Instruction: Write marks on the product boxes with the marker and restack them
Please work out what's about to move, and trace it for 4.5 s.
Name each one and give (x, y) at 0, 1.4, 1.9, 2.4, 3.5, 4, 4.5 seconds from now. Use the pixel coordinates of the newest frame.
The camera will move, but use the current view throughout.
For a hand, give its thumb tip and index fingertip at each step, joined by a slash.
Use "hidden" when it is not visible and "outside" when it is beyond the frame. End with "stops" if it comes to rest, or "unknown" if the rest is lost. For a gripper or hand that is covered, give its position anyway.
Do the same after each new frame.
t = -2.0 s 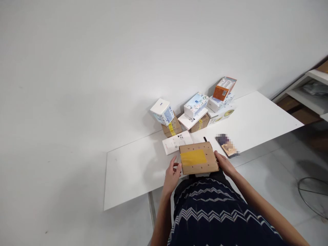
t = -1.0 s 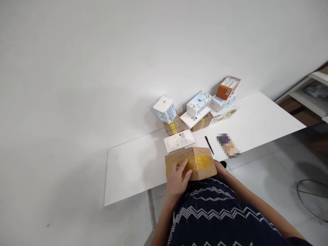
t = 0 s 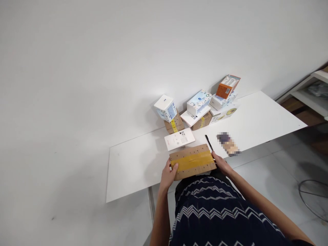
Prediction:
brown cardboard box with BOPP print: (192, 163) (198, 167) (195, 161) (194, 159) (194, 157) (197, 157) (196, 160)
left hand: (176, 163)/(171, 157) (174, 171)/(176, 163) (177, 162)/(178, 159) (178, 162)/(176, 160) (181, 160)/(174, 159) (182, 174)/(176, 167) (184, 172)/(177, 167)
right hand: (212, 151)/(205, 155) (216, 150)/(211, 158) (211, 148)/(208, 153) (208, 152)/(208, 151) (206, 154)/(206, 147) (213, 162)/(211, 149) (212, 160)/(209, 149)

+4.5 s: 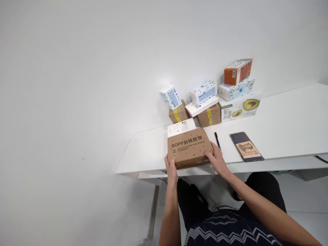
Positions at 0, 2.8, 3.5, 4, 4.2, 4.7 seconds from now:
brown cardboard box with BOPP print: (190, 148) (192, 146) (197, 146) (208, 153) (206, 149) (203, 145)
black marker pen: (217, 141) (217, 140) (235, 151) (251, 150) (242, 147) (253, 140)
left hand: (173, 157)/(170, 153) (172, 158)/(171, 154) (185, 165)/(177, 157) (183, 165)/(179, 156) (183, 163)/(180, 155) (189, 163)/(186, 155)
right hand: (207, 150)/(207, 140) (221, 145)/(221, 141) (228, 145)/(228, 146) (240, 144)/(238, 140) (235, 140)/(231, 139) (239, 131)/(242, 130)

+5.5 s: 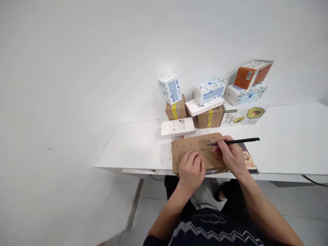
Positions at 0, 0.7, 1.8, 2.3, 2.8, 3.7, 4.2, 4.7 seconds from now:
black marker pen: (235, 141) (224, 150) (223, 146) hidden hidden hidden hidden hidden
smartphone with picture on its case: (246, 157) (246, 157) (246, 157) (245, 154) (248, 157) (217, 206) (216, 191) (215, 183)
left hand: (201, 160)/(204, 158) (200, 163)/(204, 167) (191, 161)/(194, 163) (191, 161)/(194, 162) (191, 162)/(194, 163) (190, 163)/(193, 161) (191, 163)/(192, 164) (194, 166)/(193, 165)
right hand: (219, 140)/(217, 145) (211, 151)/(212, 157) (223, 152)/(225, 156) (230, 153)/(243, 149) (243, 152)/(248, 147) (215, 165)/(194, 172) (214, 163)/(196, 166) (215, 160)/(197, 161)

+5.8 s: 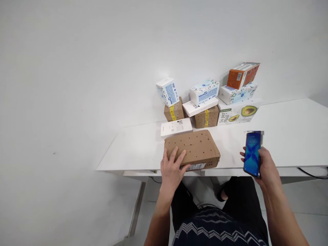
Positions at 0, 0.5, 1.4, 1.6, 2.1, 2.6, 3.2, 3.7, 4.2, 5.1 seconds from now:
brown cardboard box with BOPP print: (192, 150) (162, 159) (147, 129) (150, 126) (155, 126) stops
flat white product box: (176, 128) (176, 128) (176, 128) (176, 128) (177, 128) (186, 138) (202, 160) (205, 157) (192, 158) (199, 162)
smartphone with picture on its case: (253, 154) (239, 149) (238, 149) (241, 152) stops
left hand: (187, 164)/(185, 151) (157, 174)/(154, 164) (147, 132)/(144, 126) (153, 130)/(149, 123) (166, 135)/(164, 126) (178, 152)/(181, 143) (185, 168)/(186, 158) (186, 165)/(176, 153) (188, 166)/(182, 156) (189, 165)/(182, 153)
right hand: (258, 148)/(251, 143) (233, 151)/(237, 145) (232, 151)/(236, 146) (232, 151)/(236, 145) (233, 151)/(236, 145) (231, 151)/(236, 145) (217, 163)/(215, 147) (225, 161)/(224, 151) (217, 161)/(216, 151) (218, 167)/(212, 156)

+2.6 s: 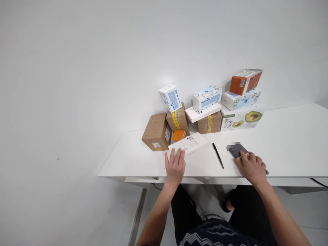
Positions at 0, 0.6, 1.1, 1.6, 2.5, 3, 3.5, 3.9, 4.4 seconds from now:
flat white product box: (189, 145) (206, 169) (208, 165) (195, 166) (203, 171) (204, 166) (198, 171) (205, 170) (206, 167)
left hand: (181, 159)/(184, 150) (188, 177)/(189, 167) (189, 174)/(179, 160) (191, 175)/(185, 164) (192, 174)/(185, 161) (186, 172)/(185, 162) (193, 175)/(187, 165) (194, 177)/(191, 164) (195, 174)/(185, 158)
right hand: (236, 158)/(241, 152) (222, 172)/(220, 155) (231, 170)/(229, 160) (221, 170)/(220, 159) (223, 178)/(216, 165) (227, 171)/(224, 161) (220, 174)/(219, 157) (218, 178)/(214, 165) (224, 170)/(224, 163)

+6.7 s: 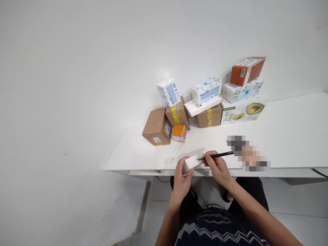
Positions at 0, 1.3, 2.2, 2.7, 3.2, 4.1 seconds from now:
flat white product box: (196, 161) (197, 157) (196, 156) stops
black marker pen: (216, 156) (221, 147) (215, 152) stops
smartphone with picture on its case: (247, 153) (247, 153) (237, 153) (207, 196) (198, 192) (199, 189)
right hand: (207, 156)/(204, 159) (219, 152)/(222, 155) (235, 154)/(241, 147) (215, 174)/(198, 179) (207, 169)/(189, 179) (206, 168)/(191, 172)

